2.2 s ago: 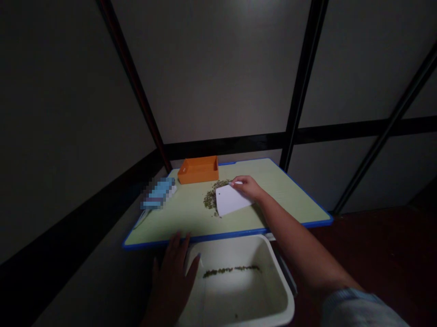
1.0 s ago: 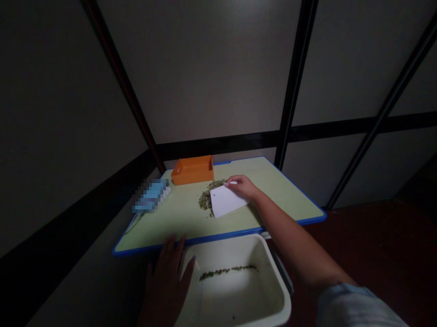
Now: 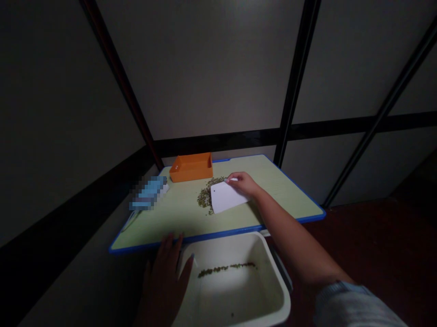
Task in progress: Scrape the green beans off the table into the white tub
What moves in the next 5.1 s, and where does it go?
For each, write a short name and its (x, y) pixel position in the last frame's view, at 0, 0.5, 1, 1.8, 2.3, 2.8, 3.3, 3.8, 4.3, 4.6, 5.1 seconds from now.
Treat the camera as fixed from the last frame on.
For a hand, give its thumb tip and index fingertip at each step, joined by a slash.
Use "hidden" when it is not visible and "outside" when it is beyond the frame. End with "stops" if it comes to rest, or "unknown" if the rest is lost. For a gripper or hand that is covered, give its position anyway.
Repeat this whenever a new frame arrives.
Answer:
left hand: (184, 257)/(180, 238) (185, 257)/(181, 239) (184, 256)/(181, 239) (186, 256)/(180, 239) (185, 256)/(181, 239) (187, 264)/(190, 247) (175, 258)/(175, 255) (179, 267)/(176, 239) stops

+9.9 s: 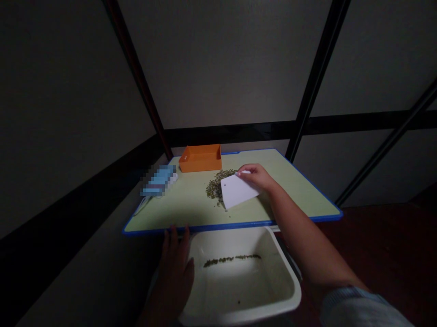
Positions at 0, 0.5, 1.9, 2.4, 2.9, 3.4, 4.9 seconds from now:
left hand: (184, 255)/(185, 231) (183, 256)/(185, 232) (192, 249)/(187, 230) (193, 249)/(188, 230) stops

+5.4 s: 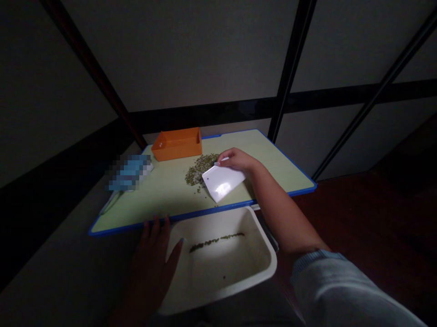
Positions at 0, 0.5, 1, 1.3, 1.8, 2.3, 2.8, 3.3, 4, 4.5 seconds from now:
white plastic scraper: (222, 182) (221, 183) (220, 183) (218, 182) (216, 176) (216, 184) (215, 183) (214, 188) (218, 191) (211, 171)
right hand: (216, 166)/(219, 166) (214, 168)/(218, 167) (214, 167)/(217, 167) (212, 168)/(215, 167) (212, 160)/(215, 162) (211, 166)/(212, 167) (209, 166)/(212, 168) (208, 173)/(213, 174) (214, 179)/(222, 177) (213, 156)/(216, 160)

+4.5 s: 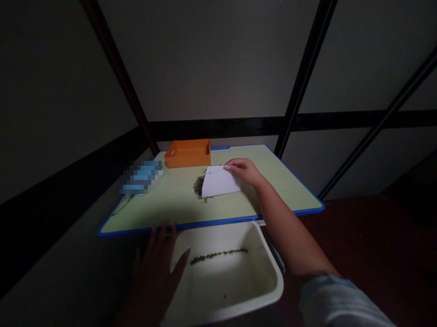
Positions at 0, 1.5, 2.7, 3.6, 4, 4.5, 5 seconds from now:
white plastic scraper: (221, 181) (222, 186) (221, 185) (220, 187) (218, 187) (219, 192) (220, 182)
right hand: (225, 168)/(226, 171) (222, 172)/(223, 176) (222, 172)/(222, 175) (220, 174)/(222, 177) (219, 174)/(221, 177) (217, 177)/(219, 180) (221, 164)/(228, 172)

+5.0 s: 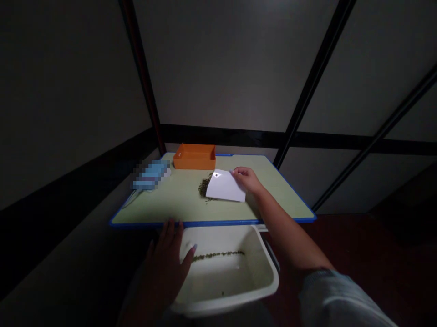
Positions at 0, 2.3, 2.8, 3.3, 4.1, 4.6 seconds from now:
white plastic scraper: (226, 186) (249, 187) (267, 180) (270, 180) (230, 187) (229, 188)
right hand: (229, 170)/(233, 177) (254, 197)/(246, 187) (275, 190)/(271, 177) (284, 171)/(278, 167) (232, 174)/(233, 178) (230, 175)/(231, 178)

